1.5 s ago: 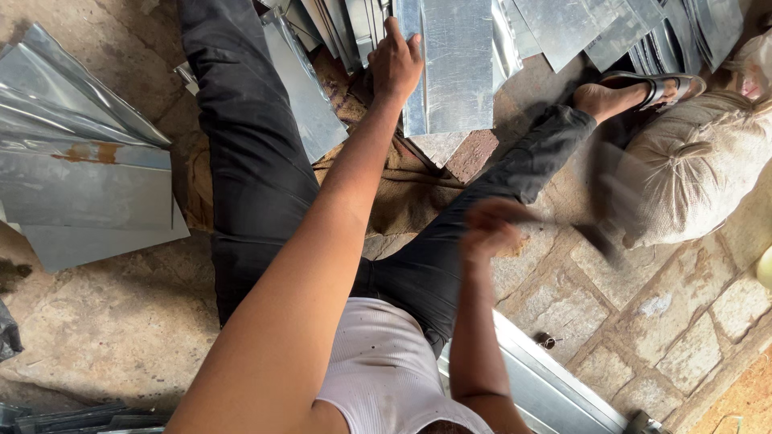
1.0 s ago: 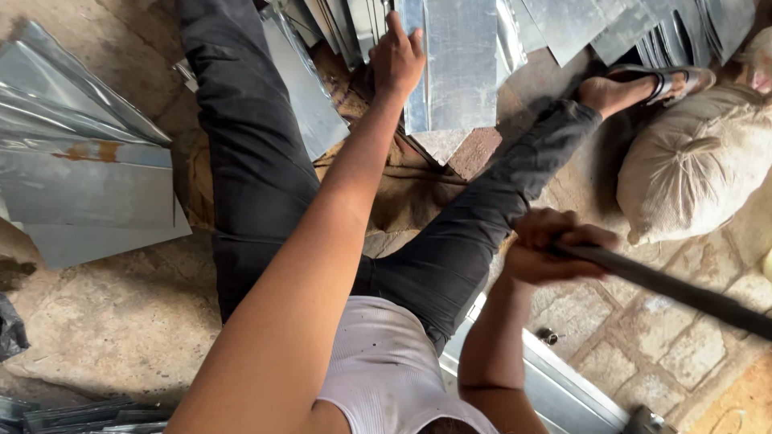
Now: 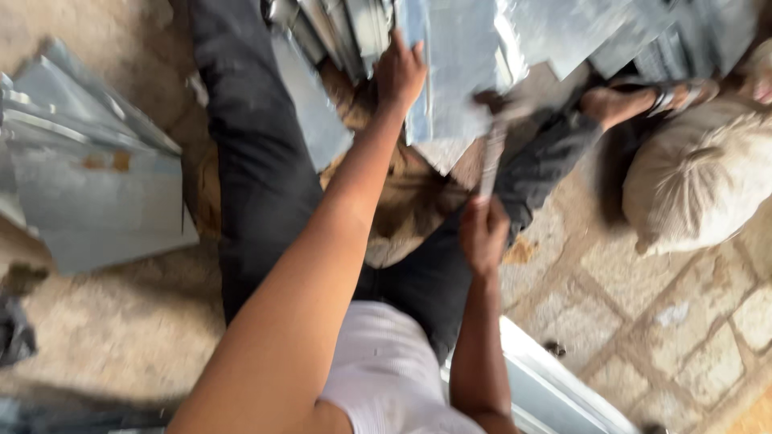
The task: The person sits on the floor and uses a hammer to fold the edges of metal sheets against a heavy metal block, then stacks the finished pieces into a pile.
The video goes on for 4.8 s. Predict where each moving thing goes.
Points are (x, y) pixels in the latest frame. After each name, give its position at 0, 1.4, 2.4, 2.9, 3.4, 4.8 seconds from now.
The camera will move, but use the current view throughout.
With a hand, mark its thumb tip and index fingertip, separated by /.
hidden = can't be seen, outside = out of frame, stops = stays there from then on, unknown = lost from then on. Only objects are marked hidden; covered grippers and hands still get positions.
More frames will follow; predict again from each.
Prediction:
ball-peen hammer: (495, 142) (540, 213) (464, 189) (469, 202) (471, 201) (572, 255)
galvanized metal sheet with folded edge: (450, 69) (439, 70) (421, 59) (419, 105) (405, 87) (401, 85)
left hand: (410, 41)/(387, 26) (406, 40)/(387, 35) (392, 36)/(374, 25) (429, 146)/(464, 138) (428, 146)/(441, 108) (430, 111)/(436, 75)
right hand: (479, 195)/(467, 212) (488, 239)/(466, 239) (457, 217)/(441, 232) (466, 222)/(446, 235) (463, 226)/(445, 236) (507, 246)/(487, 233)

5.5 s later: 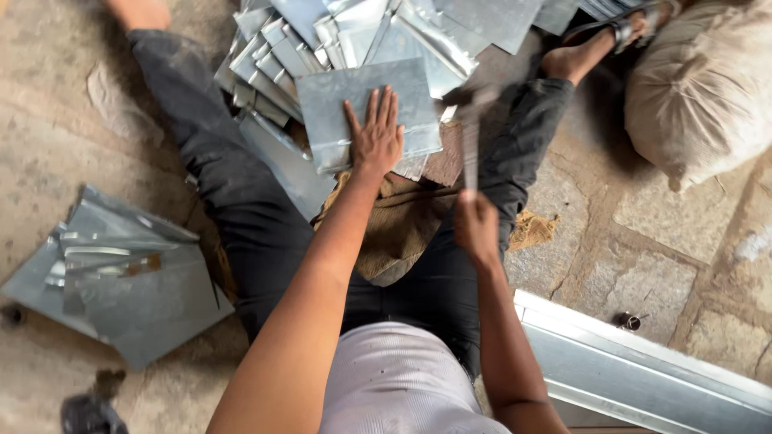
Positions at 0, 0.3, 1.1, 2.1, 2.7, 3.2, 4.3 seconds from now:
ball-peen hammer: (470, 142) (516, 165) (506, 160) (474, 185) (477, 183) (470, 183) (658, 286)
galvanized metal sheet with folded edge: (368, 115) (368, 112) (371, 116) (368, 121) (389, 104) (388, 119) (376, 86)
left hand: (400, 122)/(392, 89) (400, 121)/(392, 89) (400, 122)/(392, 89) (334, 106)/(300, 92) (360, 140)/(336, 145) (356, 128)/(328, 102) (366, 99)/(351, 68)
right hand: (471, 189)/(462, 204) (472, 194)/(465, 209) (474, 197)/(466, 210) (468, 213)/(459, 231) (468, 211)/(458, 229) (458, 212)/(452, 226) (576, 269)/(550, 227)

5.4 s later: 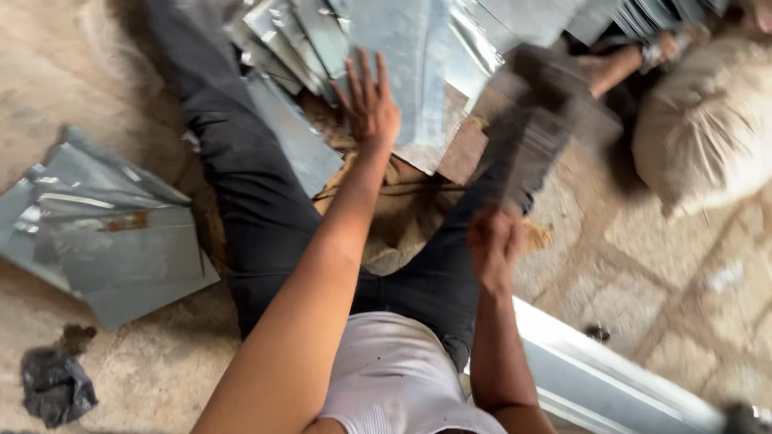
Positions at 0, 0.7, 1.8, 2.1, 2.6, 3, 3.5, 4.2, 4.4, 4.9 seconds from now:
ball-peen hammer: (537, 145) (498, 168) (470, 162) (441, 184) (456, 182) (470, 182) (471, 181) (473, 187) (475, 190) (488, 159)
galvanized metal sheet with folded edge: (398, 66) (394, 66) (393, 53) (393, 59) (398, 61) (401, 80) (369, 119) outside outside hidden
left hand: (376, 94)/(375, 44) (376, 93)/(380, 49) (383, 91)/(384, 51) (382, 88)/(383, 51) (404, 97)/(375, 56) (398, 118)/(351, 70) (332, 141)/(327, 139) outside (470, 105)/(464, 95) (173, 246)/(155, 242)
right hand: (498, 212)/(480, 216) (464, 205)/(458, 208) (459, 220)/(448, 233) (449, 225)/(446, 240) (449, 216)/(441, 236) (445, 211)/(446, 227) (443, 210)/(440, 223) (444, 215)/(442, 227) (443, 219)/(443, 225) (447, 191)/(451, 190)

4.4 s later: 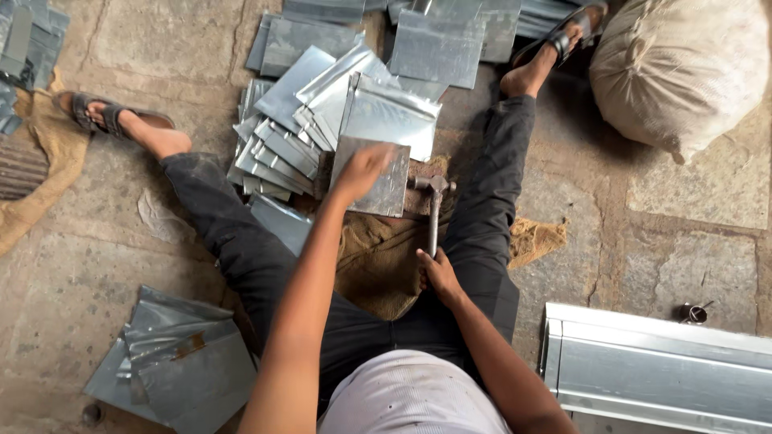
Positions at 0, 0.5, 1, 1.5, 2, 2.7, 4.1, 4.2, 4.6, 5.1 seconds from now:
ball-peen hammer: (434, 215) (434, 186) (430, 187) (427, 189) (427, 195) (434, 202) (423, 197) (420, 198) (415, 195) (386, 211)
galvanized metal sheet with folded edge: (282, 223) (282, 223) (282, 223) (283, 214) (291, 227) (327, 238) (336, 144) (333, 144) (322, 143) (332, 132)
left hand: (381, 155)/(381, 151) (227, 360)/(215, 362) (238, 290)/(227, 281) (328, 240)/(326, 218) (335, 243)/(339, 237) (296, 230)/(294, 229) (306, 177)/(288, 187) (302, 167)/(287, 174) (294, 163)/(286, 176) (313, 151)/(291, 167)
right hand: (418, 250)/(425, 255) (416, 226)/(422, 224) (411, 230)/(422, 224) (408, 230)/(419, 226) (408, 235)/(419, 231) (432, 226)/(423, 241) (410, 231)/(411, 238) (410, 231)/(411, 237) (407, 227)/(414, 234) (388, 239)/(394, 251)

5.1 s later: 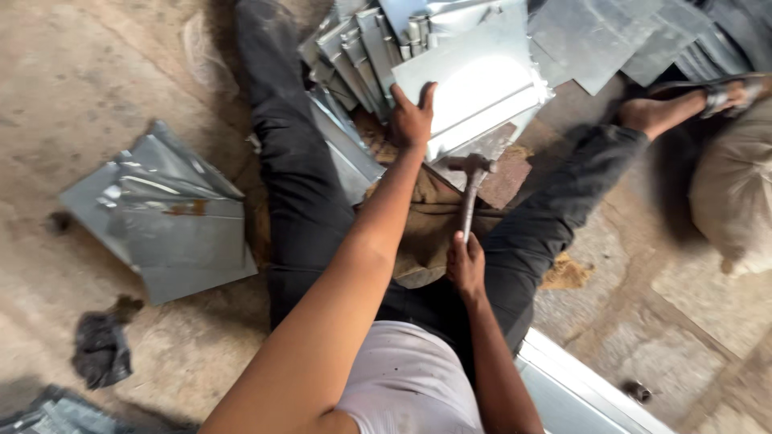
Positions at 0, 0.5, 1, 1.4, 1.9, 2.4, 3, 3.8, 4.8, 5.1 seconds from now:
ball-peen hammer: (470, 199) (655, 310) (533, 190) (451, 206) (677, 349) (714, 271) (586, 198) (739, 349) (477, 186) (727, 276)
galvanized metal sheet with folded edge: (468, 82) (462, 82) (461, 86) (462, 91) (463, 91) (467, 95) (471, 103) (468, 105) (433, 108) (437, 107)
left hand: (424, 84)/(388, 84) (427, 81)/(396, 84) (416, 82)/(401, 84) (416, 87)/(399, 91) (417, 85)/(403, 91) (419, 87)/(402, 88) (422, 92)/(406, 93) (420, 89)/(407, 94) (398, 107)/(370, 108) (396, 106)/(365, 108)
right hand: (457, 228)/(453, 241) (567, 289)/(545, 252) (508, 251)/(488, 251) (459, 238)/(452, 253) (568, 298)/(544, 262) (587, 287)/(565, 262) (540, 262)/(522, 255) (610, 322)/(584, 278) (484, 222)/(482, 232) (598, 286)/(568, 268)

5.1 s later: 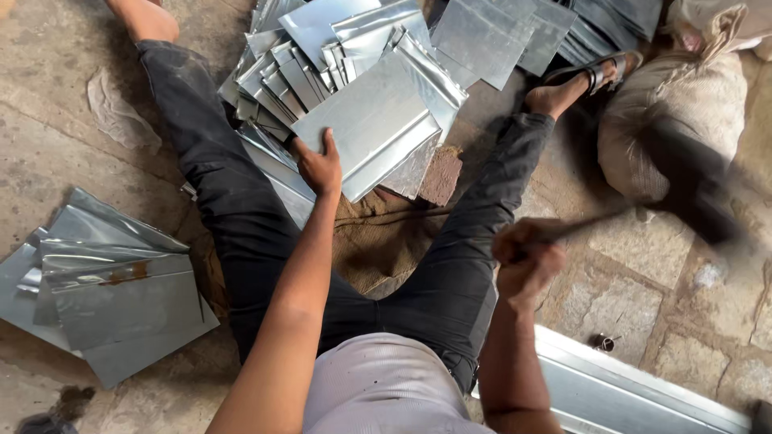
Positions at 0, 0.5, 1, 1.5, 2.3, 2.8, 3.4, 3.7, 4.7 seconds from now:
ball-peen hammer: (633, 211) (470, 168) (427, 184) (563, 247) (440, 179) (594, 212) (443, 182) (447, 193) (455, 185)
galvanized metal sheet with folded edge: (368, 124) (364, 132) (360, 133) (352, 136) (349, 141) (346, 143) (353, 139) (355, 138) (395, 152)
left hand: (329, 130)/(300, 138) (325, 136)/(302, 143) (320, 140)/(296, 147) (313, 141)/(292, 151) (310, 144)/(288, 149) (305, 144)/(286, 153) (313, 163)/(294, 157) (329, 179)/(307, 165) (334, 177)/(312, 169)
right hand: (537, 248)/(510, 239) (473, 222)/(461, 237) (435, 219)/(431, 232) (514, 240)/(499, 219) (452, 209)/(442, 216) (519, 216)/(497, 208) (438, 209)/(424, 223) (440, 209)/(426, 222) (438, 182)/(436, 189)

